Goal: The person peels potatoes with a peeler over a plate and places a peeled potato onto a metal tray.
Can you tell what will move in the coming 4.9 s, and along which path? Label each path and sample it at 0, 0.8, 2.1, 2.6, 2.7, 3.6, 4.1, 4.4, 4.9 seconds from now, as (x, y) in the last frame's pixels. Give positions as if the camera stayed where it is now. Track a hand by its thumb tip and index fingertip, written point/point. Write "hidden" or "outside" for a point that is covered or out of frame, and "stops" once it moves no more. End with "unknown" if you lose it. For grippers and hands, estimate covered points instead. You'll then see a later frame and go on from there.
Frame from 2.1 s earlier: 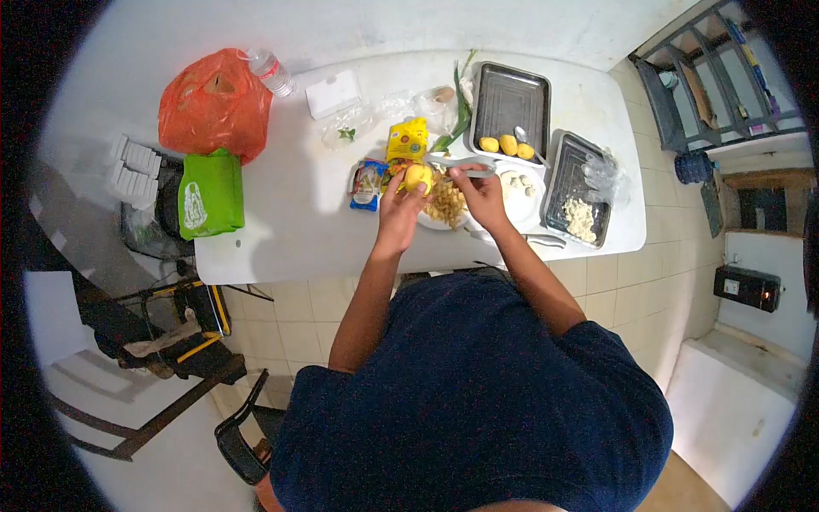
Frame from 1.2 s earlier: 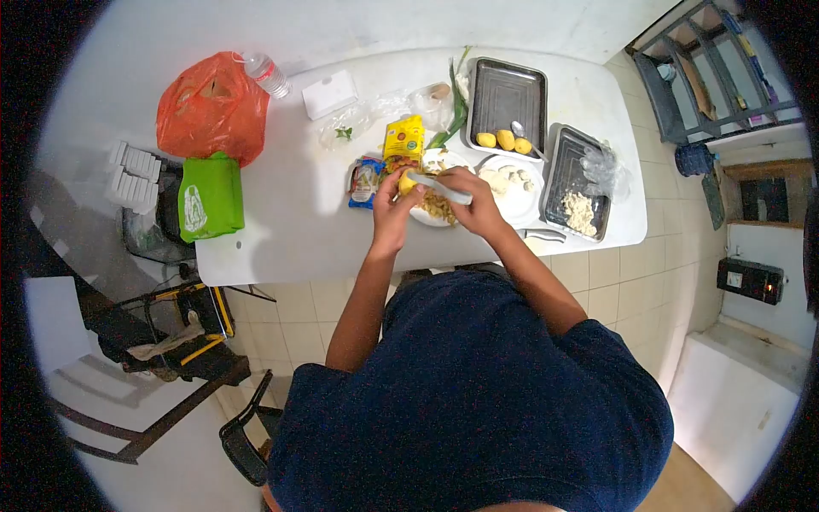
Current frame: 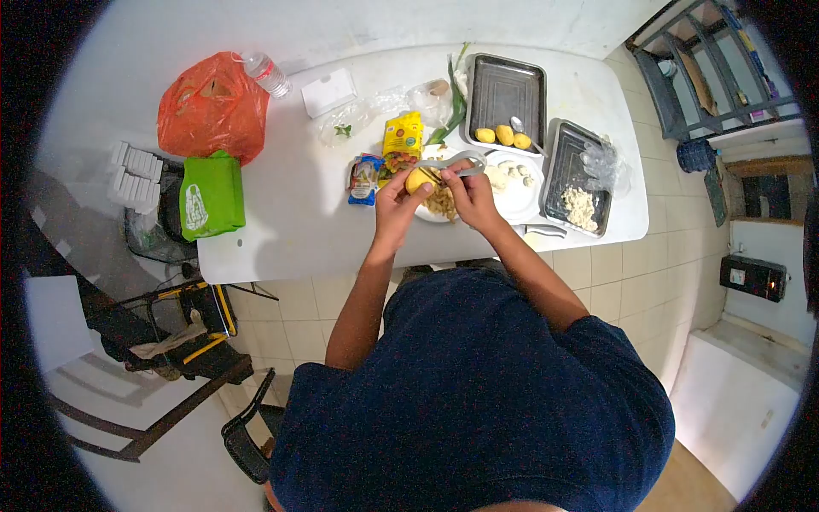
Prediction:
yellow potato: (420, 182) (424, 184) (408, 179) (409, 180) (406, 181) (403, 185) (403, 188) (405, 189) (411, 185)
grey vegetable peeler: (454, 164) (459, 158) (465, 154) (451, 167) (448, 165) (442, 181) (455, 173) (465, 166) (470, 166)
left hand: (428, 187)/(420, 165) (430, 192)/(423, 168) (407, 180)/(411, 170) (404, 180)/(408, 173) (402, 181)/(406, 173) (400, 180)/(399, 176) (401, 180)/(398, 175) (401, 180)/(400, 176) (407, 181)/(409, 173)
right hand: (444, 174)/(446, 178) (449, 169)/(451, 175) (452, 166)/(450, 175) (447, 178)/(444, 166) (451, 180)/(445, 162) (442, 203)/(450, 169) (445, 205)/(443, 169) (451, 172)/(449, 173) (459, 170)/(452, 163)

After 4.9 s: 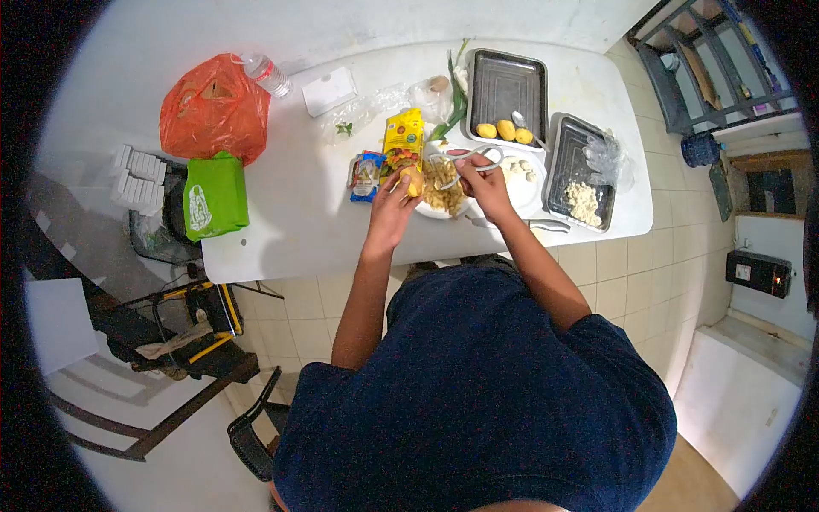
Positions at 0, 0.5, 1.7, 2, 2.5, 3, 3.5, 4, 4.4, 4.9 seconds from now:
grey vegetable peeler: (468, 160) (459, 160) (446, 181) (447, 175) (454, 165) (450, 167) (450, 171) (454, 166) (456, 166) (461, 165)
right hand: (457, 164)/(450, 158) (443, 170)/(439, 162) (440, 187)/(435, 168) (441, 182)/(436, 162) (443, 176)/(440, 165) (437, 178)/(437, 166) (436, 178)/(433, 166) (441, 171)/(438, 162) stops

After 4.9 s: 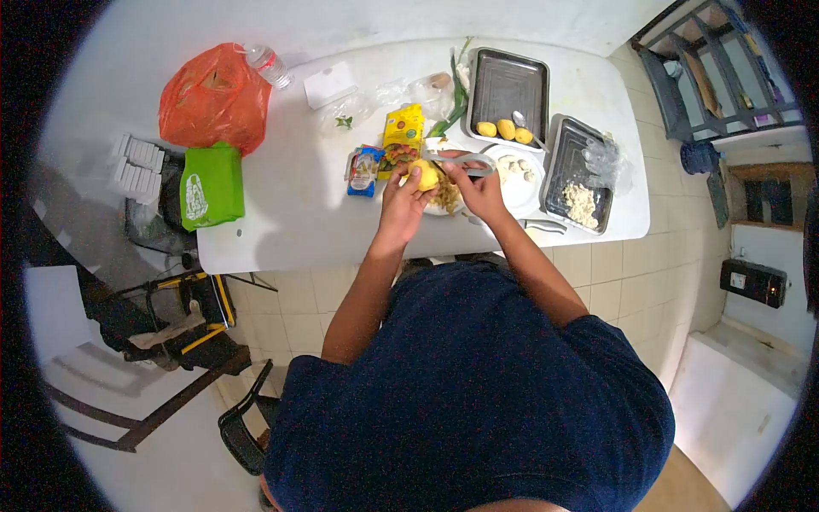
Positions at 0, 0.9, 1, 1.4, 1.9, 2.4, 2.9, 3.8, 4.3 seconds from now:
yellow potato: (424, 175) (428, 184) (428, 183) (424, 179) (429, 180) (426, 179) (408, 171) stops
left hand: (414, 170)/(414, 165) (415, 181)/(424, 171) (418, 181)/(426, 170) (420, 179)/(424, 166) (425, 181)/(431, 167) (421, 181)/(427, 169) (405, 171)/(411, 162) (418, 169)/(407, 163) (424, 175)/(408, 169)

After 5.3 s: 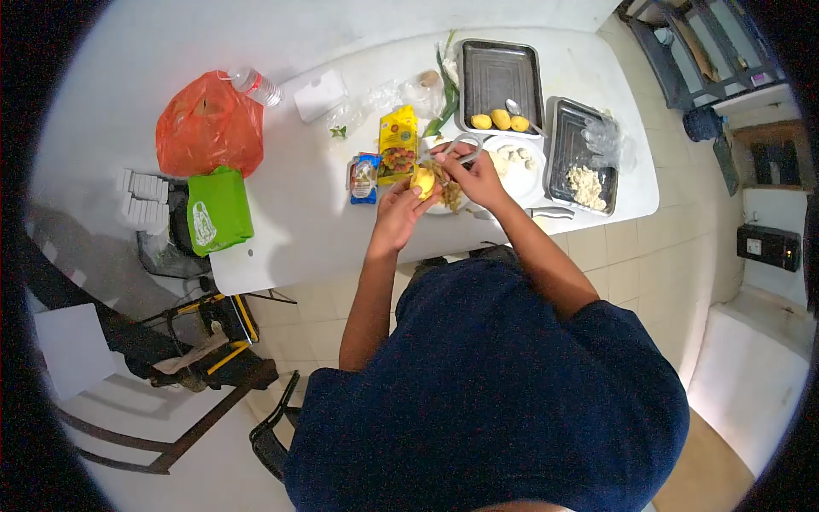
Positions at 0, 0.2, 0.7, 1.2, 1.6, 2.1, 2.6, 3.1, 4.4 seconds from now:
yellow potato: (422, 182) (422, 184) (410, 181) (406, 177) (408, 173) stops
grey vegetable peeler: (456, 150) (448, 154) (457, 148) (447, 164) (449, 163) (447, 166) (450, 166) (451, 160) (445, 166)
left hand: (419, 189)/(423, 175) (420, 188)/(425, 177) (409, 185)/(412, 172) (403, 179)/(401, 170) (408, 174)/(397, 168) (410, 173)/(399, 169) (406, 172)/(398, 169) (405, 164)/(401, 157) (420, 178)/(408, 160)
right hand: (438, 158)/(438, 164) (433, 164)/(434, 170) (443, 160)/(448, 167) (434, 170)/(428, 163) stops

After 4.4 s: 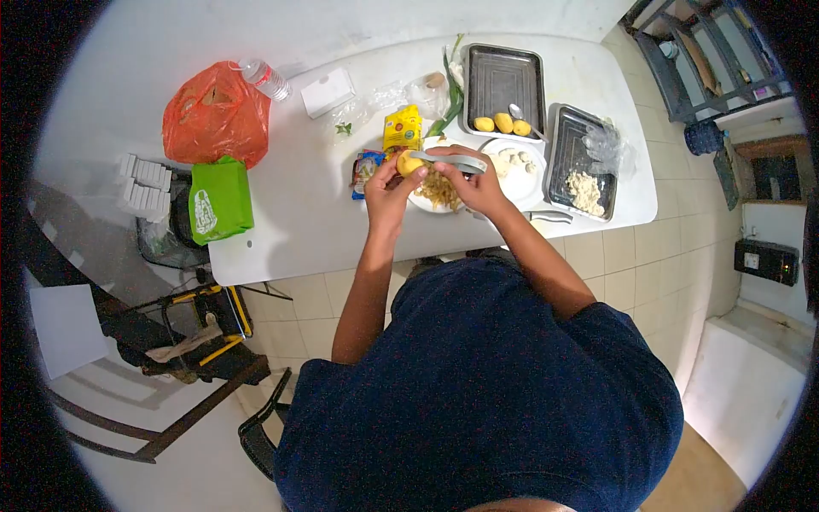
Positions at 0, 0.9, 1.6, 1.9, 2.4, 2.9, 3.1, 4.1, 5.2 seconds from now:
yellow potato: (411, 164) (416, 168) (413, 166) (414, 168) (416, 168) (425, 175) (413, 176) (415, 180) (413, 172)
left hand: (423, 172)/(412, 155) (429, 176)/(416, 156) (410, 168)/(410, 156) (418, 171)/(411, 156) (424, 175)/(409, 153) (432, 186)/(420, 162) (416, 186)/(409, 164) (420, 178)/(411, 166) (425, 186)/(404, 160)

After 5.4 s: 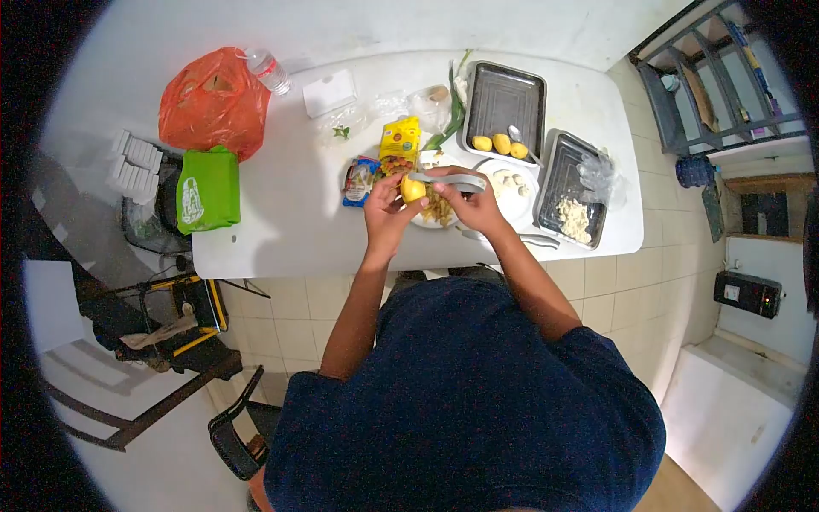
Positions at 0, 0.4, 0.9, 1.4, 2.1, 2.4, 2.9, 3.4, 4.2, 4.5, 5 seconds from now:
yellow potato: (413, 188) (418, 193) (411, 189) (409, 195) (408, 189) (409, 189) (409, 188) (409, 189) (415, 192) (415, 196) (435, 205)
grey vegetable peeler: (449, 180) (443, 182) (454, 174) (428, 191) (457, 169) (446, 181) (453, 178) (450, 177) (444, 181) (445, 182) (449, 174)
left hand: (425, 202)/(406, 176) (431, 204)/(412, 180) (422, 203)/(406, 174) (422, 208)/(406, 183) (398, 191)/(407, 177) (415, 190)/(415, 179) (420, 190)/(413, 187) (419, 192)/(411, 190) (426, 196)/(414, 190) (425, 201)/(414, 192) (445, 214)/(435, 199)
right hand: (438, 187)/(431, 177) (432, 190)/(428, 178) (441, 179)/(436, 170) (421, 199)/(415, 182) (444, 176)/(438, 166) (434, 188)/(431, 174) (442, 185)/(437, 173) (438, 183)/(432, 177) (433, 187)/(428, 181) (434, 189)/(430, 181) (437, 180)/(434, 173)

